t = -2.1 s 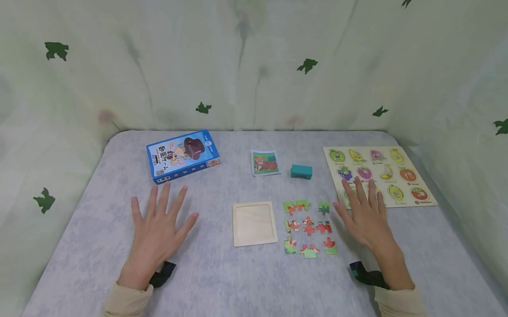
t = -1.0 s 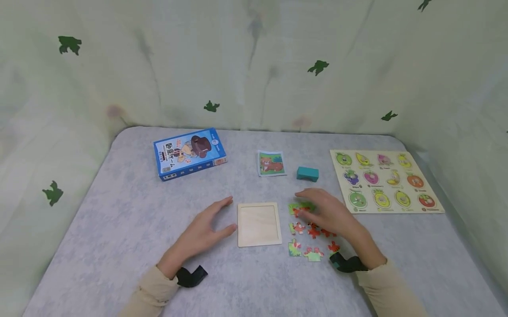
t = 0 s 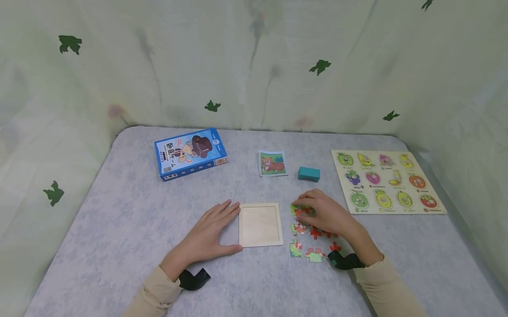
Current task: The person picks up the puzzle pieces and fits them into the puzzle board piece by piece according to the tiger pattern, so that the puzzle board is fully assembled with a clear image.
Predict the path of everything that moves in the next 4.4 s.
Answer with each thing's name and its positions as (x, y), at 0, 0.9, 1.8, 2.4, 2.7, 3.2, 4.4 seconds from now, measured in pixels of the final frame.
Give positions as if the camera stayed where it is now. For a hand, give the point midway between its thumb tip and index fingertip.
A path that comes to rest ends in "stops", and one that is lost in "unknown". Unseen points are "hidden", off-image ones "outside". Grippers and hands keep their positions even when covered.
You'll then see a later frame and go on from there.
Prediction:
green and orange corner puzzle piece: (296, 210) (289, 206) (268, 205) (255, 209) (250, 210) (248, 212) (247, 213)
right hand: (288, 213) (280, 209) (259, 207) (247, 211) (242, 212) stops

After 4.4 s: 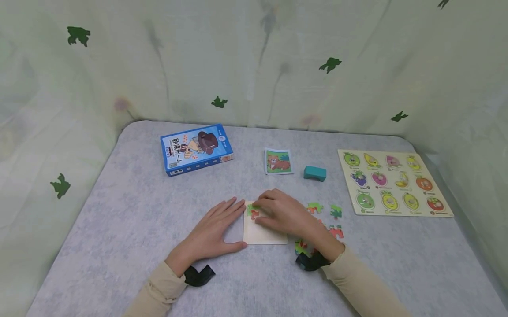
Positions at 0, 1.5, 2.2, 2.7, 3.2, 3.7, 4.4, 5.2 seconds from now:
green and orange edge puzzle piece: (315, 208) (315, 208) (315, 208) (314, 207) (314, 208) (313, 208) (309, 207) (296, 203)
right hand: (247, 214) (285, 209) (298, 208) (305, 209) (308, 209) (308, 210) (304, 209) (290, 205)

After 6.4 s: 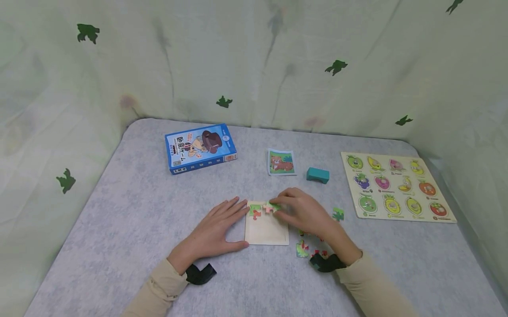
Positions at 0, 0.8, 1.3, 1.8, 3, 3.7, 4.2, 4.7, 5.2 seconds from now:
right hand: (265, 209) (261, 213) (261, 212) (264, 211) (296, 205) (315, 207) (325, 210) (328, 215) (327, 215)

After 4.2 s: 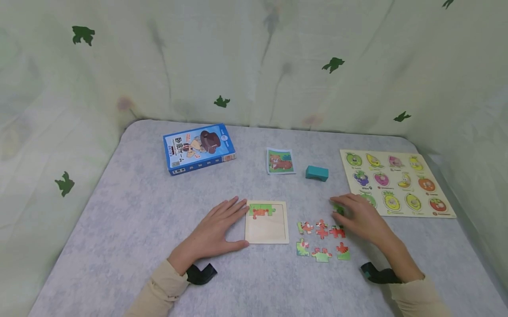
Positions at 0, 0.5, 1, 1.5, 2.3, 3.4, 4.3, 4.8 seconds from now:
dark green foliage corner puzzle piece: (340, 210) (339, 210) (337, 210) (323, 205) (295, 207) (278, 211) stops
right hand: (325, 208) (327, 213) (327, 213) (312, 208) (283, 210) (267, 214) (274, 214) (286, 220)

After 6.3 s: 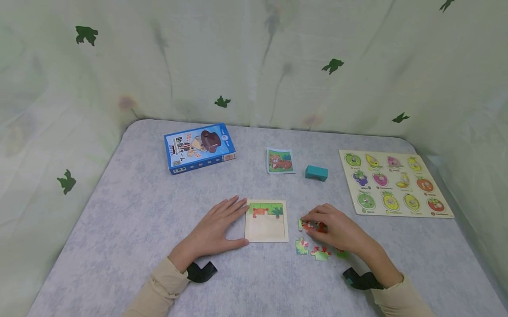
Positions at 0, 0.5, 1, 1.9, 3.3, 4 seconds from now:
tiger face puzzle piece: (305, 225) (305, 225) (305, 223) (292, 218) (260, 218) (255, 220)
right hand: (297, 228) (297, 228) (297, 226) (284, 221) (255, 220) (248, 221)

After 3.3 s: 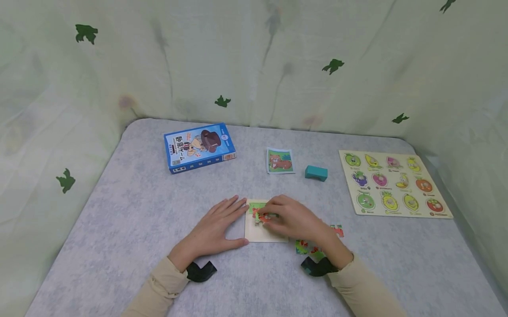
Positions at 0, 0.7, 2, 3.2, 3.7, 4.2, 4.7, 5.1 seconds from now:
right hand: (255, 219) (248, 221) (247, 222) (252, 222) (263, 223) (272, 223) (287, 221) (295, 220)

